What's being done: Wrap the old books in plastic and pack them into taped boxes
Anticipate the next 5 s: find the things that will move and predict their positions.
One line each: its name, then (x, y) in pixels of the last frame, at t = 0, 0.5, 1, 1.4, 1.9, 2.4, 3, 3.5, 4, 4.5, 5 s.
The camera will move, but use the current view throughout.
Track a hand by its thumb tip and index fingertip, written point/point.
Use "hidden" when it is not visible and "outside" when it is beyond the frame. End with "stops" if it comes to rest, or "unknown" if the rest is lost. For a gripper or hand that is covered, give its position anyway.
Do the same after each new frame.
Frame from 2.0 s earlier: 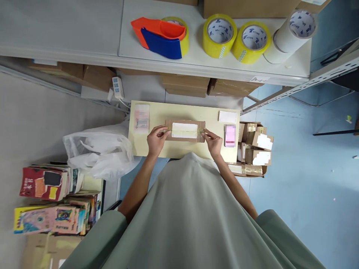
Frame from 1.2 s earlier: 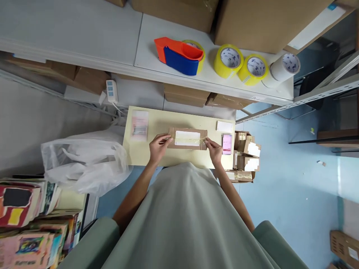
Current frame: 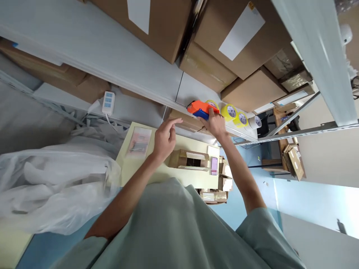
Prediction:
orange and blue tape dispenser: (203, 110) (200, 143) (194, 160) (191, 169) (196, 160) (191, 159) (194, 162) (196, 162) (206, 164) (202, 165) (218, 166)
left hand: (177, 124)/(183, 120) (177, 141)/(180, 134) (177, 153)/(176, 156) (174, 161)/(176, 165) (179, 157)/(176, 161) (179, 159)/(179, 160) (188, 173)/(186, 153) (185, 163)/(187, 157) (183, 167)/(185, 158) (182, 160)/(178, 159) (174, 159)/(173, 158)
right hand: (198, 115)/(207, 106) (195, 154)/(201, 141) (190, 169)/(198, 155) (188, 172)/(205, 174) (191, 162)/(208, 164) (185, 160)/(203, 162) (190, 162)/(205, 164) (192, 164)/(207, 164) (202, 165)/(211, 166) (201, 165)/(205, 163) (215, 165)/(218, 166)

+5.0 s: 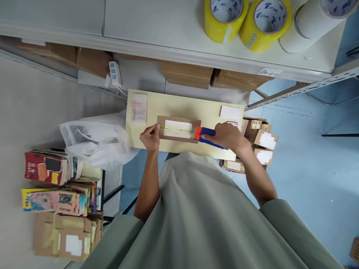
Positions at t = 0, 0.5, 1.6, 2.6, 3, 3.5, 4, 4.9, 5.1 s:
small brown cardboard box: (179, 129) (182, 130) (182, 132) (182, 132) (182, 132) (183, 129) (184, 119) (182, 124) (182, 116)
orange and blue tape dispenser: (209, 136) (218, 136) (220, 135) (158, 17) stops
left hand: (158, 125)/(159, 124) (160, 124)/(160, 124) (157, 120)/(157, 115) (146, 89)/(149, 76) (159, 131)/(161, 129) (165, 127)/(166, 132) (160, 131)/(162, 129) (161, 119)/(160, 114) (151, 119)/(158, 117)
right hand: (202, 135)/(215, 136) (213, 136)/(223, 135) (216, 139)/(226, 142) (165, 30)/(168, 6) (199, 131)/(208, 126) (201, 133)/(201, 132) (200, 135)/(201, 136) (202, 127)/(205, 123) (206, 130)/(207, 125)

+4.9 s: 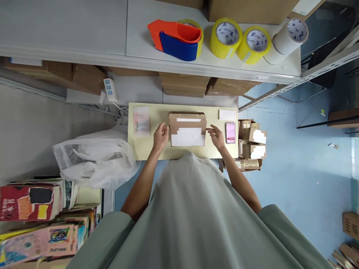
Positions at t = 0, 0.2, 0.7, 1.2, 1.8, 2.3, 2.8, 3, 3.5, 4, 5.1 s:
small brown cardboard box: (187, 129) (188, 121) (190, 129) (190, 129) (189, 129) (195, 131) (197, 132) (196, 133) (195, 128) stops
plastic-wrapped pink book: (141, 120) (141, 120) (141, 120) (141, 120) (141, 120) (141, 120) (139, 121) (139, 120) (144, 120) (184, 127) (197, 127)
left hand: (169, 126)/(166, 122) (164, 125)/(166, 125) (173, 132)/(168, 132) (173, 131)/(170, 132) (185, 142)/(174, 130) (166, 131)/(163, 127) (142, 118)/(137, 119) (144, 121)/(138, 121) (145, 126)/(141, 125) (184, 135)/(176, 131) (183, 125)/(187, 122)
right hand: (209, 128)/(209, 125) (214, 129)/(212, 126) (210, 131)/(211, 132) (213, 130)/(212, 131) (208, 111)/(207, 120) (214, 114)/(216, 117) (207, 129)/(212, 133) (204, 133)/(210, 137) (166, 131)/(173, 128) (193, 134)/(193, 131) (209, 124)/(203, 118)

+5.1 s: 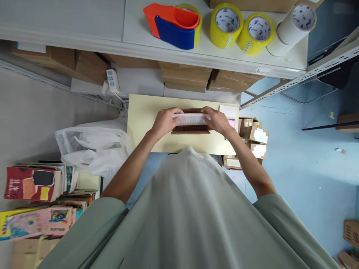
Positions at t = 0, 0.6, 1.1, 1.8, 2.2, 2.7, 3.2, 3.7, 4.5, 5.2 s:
small brown cardboard box: (191, 124) (192, 124) (190, 120) (180, 124) (180, 124) (180, 124) (184, 125) (183, 124) (185, 127) (185, 127)
plastic-wrapped pink book: (191, 119) (189, 124) (177, 122) (177, 122) (177, 122) hidden hidden hidden hidden hidden
left hand: (180, 117)/(183, 115) (173, 119)/(176, 115) (167, 124)/(166, 122) (172, 135)/(169, 125) (173, 127)/(160, 110) (165, 124)/(165, 120) (167, 123)/(168, 122) (168, 122)/(167, 121) (167, 124)/(168, 123) (135, 50)/(141, 50)
right hand: (206, 118)/(201, 111) (209, 119)/(203, 116) (210, 117)/(210, 119) (193, 127)/(190, 124) (196, 125)/(197, 123) (195, 122)/(196, 121) (197, 121)/(200, 122) (196, 121)/(199, 123) (200, 123)/(201, 122) (166, 32)/(180, 16)

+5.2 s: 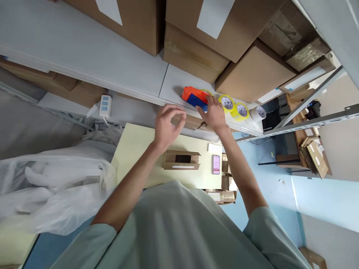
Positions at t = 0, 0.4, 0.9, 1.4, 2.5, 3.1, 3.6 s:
orange and blue tape dispenser: (196, 99) (197, 110) (182, 151) (176, 155) (178, 165) (184, 157) (180, 158)
left hand: (183, 115)/(185, 115) (148, 132)/(158, 130) (138, 153)/(142, 145) (134, 155)/(142, 151) (158, 159)/(160, 165) (158, 156)/(158, 161) (168, 157)/(168, 160)
right hand: (196, 104)/(203, 97) (188, 119)/(198, 110) (170, 164)/(174, 151) (166, 168)/(170, 151) (166, 167)/(181, 167) (172, 158)/(189, 159) (167, 158)/(183, 159)

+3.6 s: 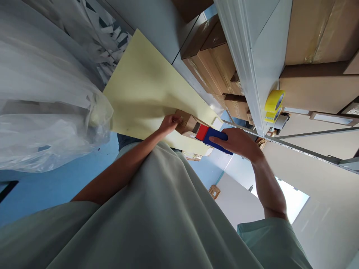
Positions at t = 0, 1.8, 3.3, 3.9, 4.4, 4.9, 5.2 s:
orange and blue tape dispenser: (213, 137) (208, 143) (214, 142) (225, 147) (212, 141) (210, 139) (213, 136)
left hand: (183, 119)/(180, 121) (186, 131)/(192, 125) (196, 124)/(181, 116) (196, 124)/(182, 118) (195, 123)/(182, 119) (198, 123)/(184, 119) (197, 126)/(185, 121)
right hand: (208, 137)/(223, 144) (203, 142)/(215, 147) (214, 143)/(214, 141) (224, 148)/(225, 151) (212, 141)/(212, 140) (207, 139)/(206, 139) (212, 137)/(208, 139)

